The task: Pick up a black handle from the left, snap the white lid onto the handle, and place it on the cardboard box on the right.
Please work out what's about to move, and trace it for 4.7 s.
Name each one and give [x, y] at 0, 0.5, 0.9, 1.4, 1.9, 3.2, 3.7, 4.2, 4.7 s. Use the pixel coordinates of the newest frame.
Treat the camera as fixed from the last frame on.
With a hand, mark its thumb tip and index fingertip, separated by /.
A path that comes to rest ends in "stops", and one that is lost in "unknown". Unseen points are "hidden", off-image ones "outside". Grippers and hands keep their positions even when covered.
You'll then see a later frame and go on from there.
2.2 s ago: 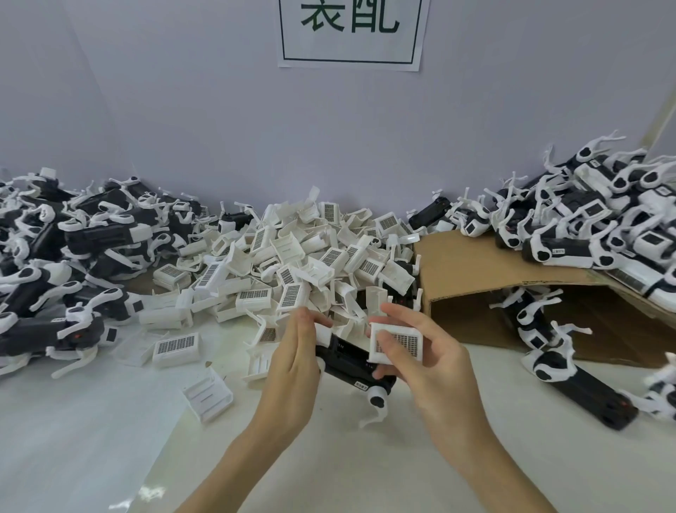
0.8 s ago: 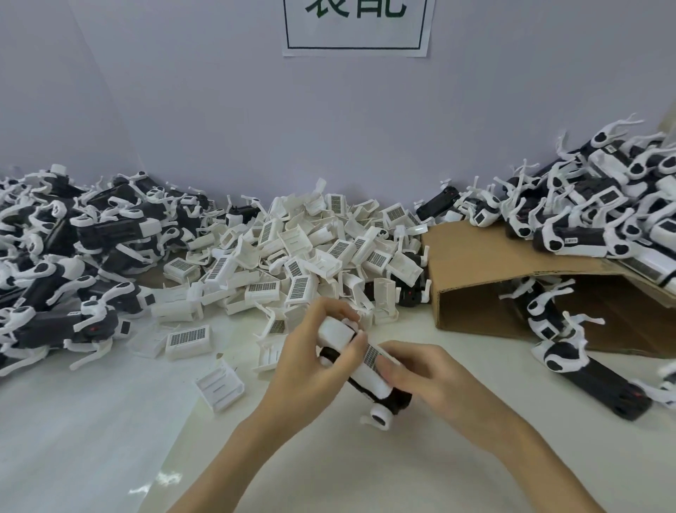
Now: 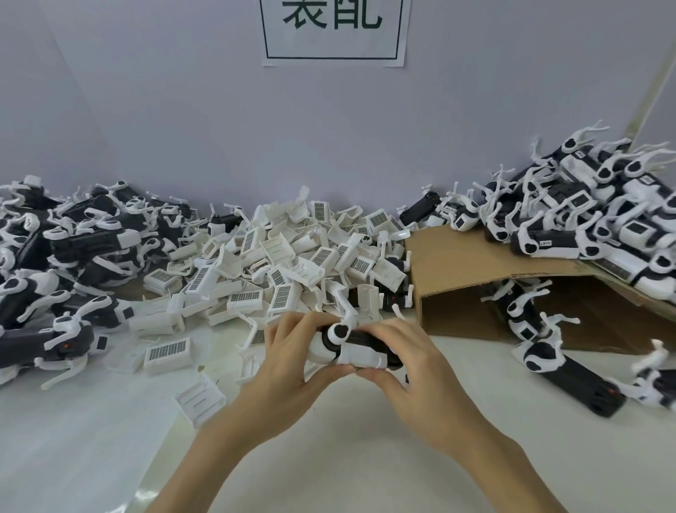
black handle with white legs: [356, 347] [353, 344] [354, 344] [355, 345] [351, 349] [346, 360] [345, 361] [349, 359] [351, 346]
white lid with grille: [362, 356] [364, 353] [363, 353] [365, 353] [360, 357] [352, 368] [354, 368] [359, 368] [362, 342]
left hand: [355, 362]/[345, 332] [357, 356]/[340, 329] [356, 358]/[339, 329] [361, 358]/[340, 328] [356, 357]/[342, 333] [348, 341]/[343, 334] [347, 343]/[339, 340] [353, 346]/[342, 341] [351, 343]/[332, 326]
right hand: [357, 367]/[355, 331] [363, 359]/[358, 324] [362, 361]/[357, 325] [366, 364]/[359, 323] [356, 364]/[352, 327] [361, 358]/[351, 351] [346, 380]/[348, 370] [369, 347]/[354, 363] [350, 372]/[350, 325]

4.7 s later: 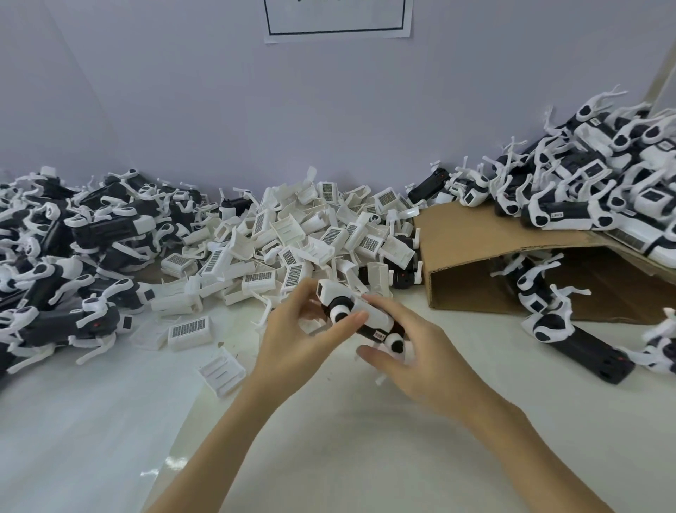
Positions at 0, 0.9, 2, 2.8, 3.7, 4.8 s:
white lid with grille: [373, 314] [372, 298] hidden hidden hidden hidden
black handle with white legs: [120, 293] [120, 293] [113, 299] [418, 312] [384, 305] [378, 303]
left hand: [362, 315]/[343, 301] [300, 281]/[337, 282] [141, 295]/[143, 276] [382, 333]/[414, 333] [364, 305]/[353, 290] [360, 303]/[368, 265]
right hand: [362, 343]/[361, 299] [395, 302]/[379, 314] [418, 277]/[388, 281] [422, 269]/[389, 292] [397, 278]/[376, 291] [393, 313]/[369, 306]

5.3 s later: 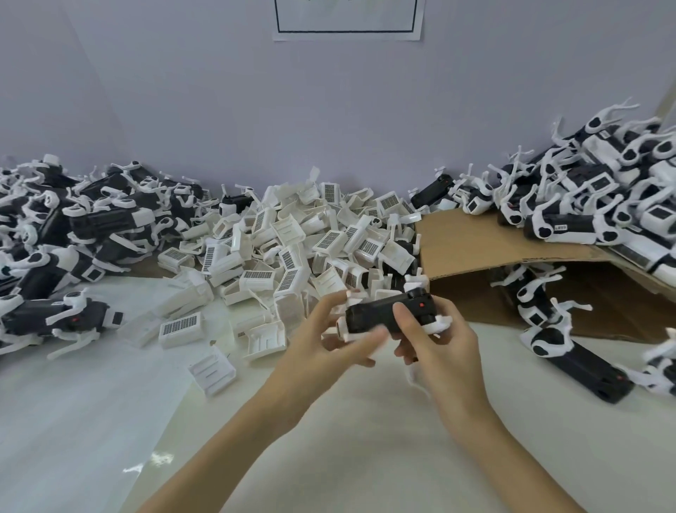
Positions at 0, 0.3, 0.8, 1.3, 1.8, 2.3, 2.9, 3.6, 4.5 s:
black handle with white legs: [389, 314] [395, 309] [373, 334] [364, 308] [369, 307] [359, 329] [375, 315] [379, 358] [339, 345]
left hand: [381, 329]/[365, 297] [375, 333]/[380, 322] [374, 326]/[365, 284] [324, 279]/[349, 307] [317, 273]/[334, 268] [337, 306]/[338, 289] [356, 311]/[343, 278] [354, 309]/[360, 314] [284, 281]/[325, 318]
right hand: [403, 308]/[408, 300] [395, 308]/[385, 300] [365, 353]/[375, 318] [393, 308]/[383, 318] [381, 345]/[388, 284] [381, 320]/[406, 281] [411, 300]/[389, 296] [373, 333]/[373, 306] [334, 390]/[359, 301]

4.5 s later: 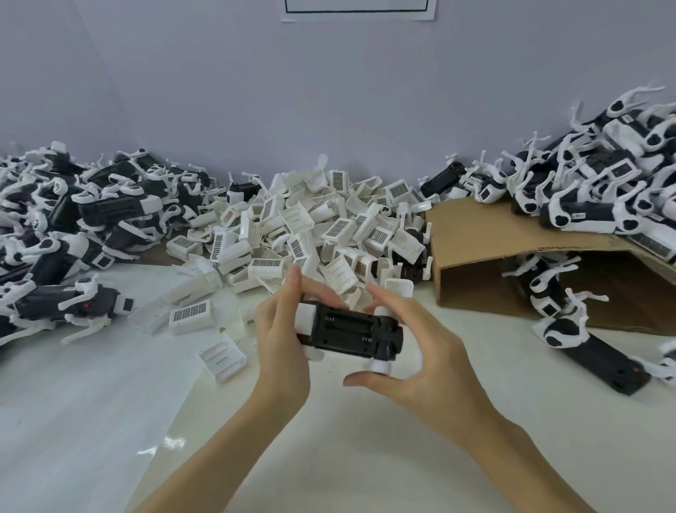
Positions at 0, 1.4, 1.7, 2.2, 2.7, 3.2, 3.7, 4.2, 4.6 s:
black handle with white legs: [351, 332] [345, 332] [344, 331] [356, 343] [360, 346] [377, 328] [388, 320] [388, 339] [380, 362]
white lid with grille: hidden [399, 306] [394, 309] [377, 316] [365, 336] [383, 315] [388, 308] [390, 342] [378, 366]
left hand: [295, 267]/[337, 305] [331, 282]/[329, 293] [330, 282]/[331, 292] [312, 275]/[340, 279] [324, 282]/[345, 289] [374, 340]/[386, 293] [384, 324]/[384, 290] [388, 336]/[371, 265] [389, 356]/[378, 339]
right hand: [346, 377]/[371, 289] [399, 314]/[391, 303] [390, 318]/[381, 308] [378, 319]/[362, 316] [345, 360]/[357, 293] [377, 342]/[381, 293] [383, 333]/[398, 302] [412, 312]/[411, 303] [385, 339]/[376, 341]

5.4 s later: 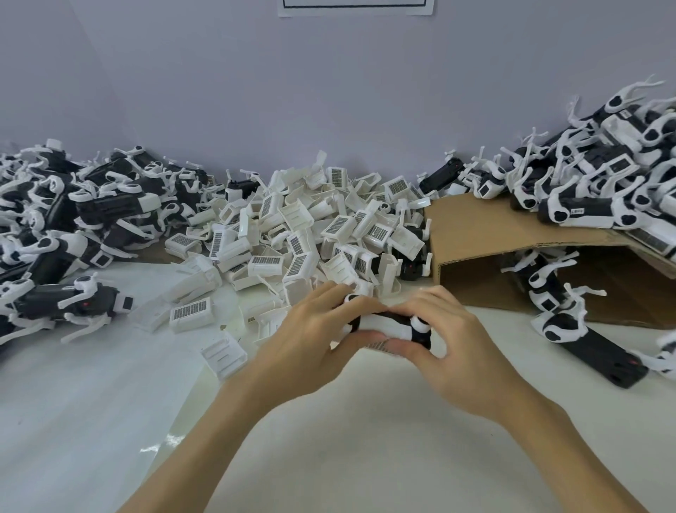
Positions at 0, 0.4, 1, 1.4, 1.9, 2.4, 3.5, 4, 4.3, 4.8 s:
black handle with white legs: [386, 328] [394, 334] [379, 320] [370, 308] [671, 51] hidden hidden hidden hidden hidden
white lid with grille: [384, 331] [395, 323] [380, 309] [377, 299] hidden hidden hidden hidden hidden hidden
black handle with white legs: [63, 301] [63, 301] [63, 301] [63, 301] [63, 301] [63, 301] [296, 217] [387, 294] [384, 274] [370, 293]
left hand: [376, 323]/[380, 302] [395, 348]/[392, 302] [391, 324]/[373, 290] [358, 301]/[355, 279] [341, 286]/[358, 295] [264, 251]/[261, 251] [291, 243]/[307, 230] [381, 304]/[360, 263] [359, 275]/[337, 259] [346, 272]/[342, 264]
right hand: [386, 339]/[382, 317] [413, 302]/[384, 310] [389, 333]/[381, 297] [384, 330]/[374, 300] [663, 50]/[552, 120] [414, 274]/[382, 279] [405, 278]/[373, 286] [410, 268]/[387, 280] [411, 271]/[388, 269] [393, 285]/[382, 288]

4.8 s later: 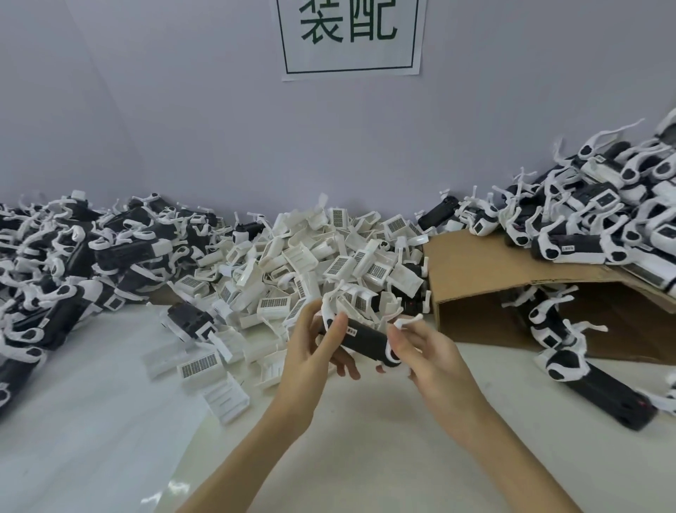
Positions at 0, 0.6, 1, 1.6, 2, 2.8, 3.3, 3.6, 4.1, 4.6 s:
black handle with white legs: [363, 340] [376, 326] [392, 350] [389, 338] [407, 348] [349, 341] [365, 335] [372, 345] [365, 338] [374, 333]
left hand: [344, 315]/[341, 306] [365, 327]/[329, 275] [371, 336]/[387, 306] [375, 340]/[385, 308] [400, 348]/[407, 321] [307, 293]/[347, 313] [348, 306]/[354, 297] [364, 340]/[363, 322] [338, 307]/[353, 322] [349, 312]/[343, 289]
right hand: [389, 327]/[380, 330] [395, 318]/[417, 292] [372, 345]/[403, 293] [414, 321]/[382, 302] [396, 334]/[374, 329] [388, 333]/[386, 321] [413, 315]/[403, 310] [381, 337]/[394, 318] [378, 348]/[402, 294] [401, 321]/[403, 304]

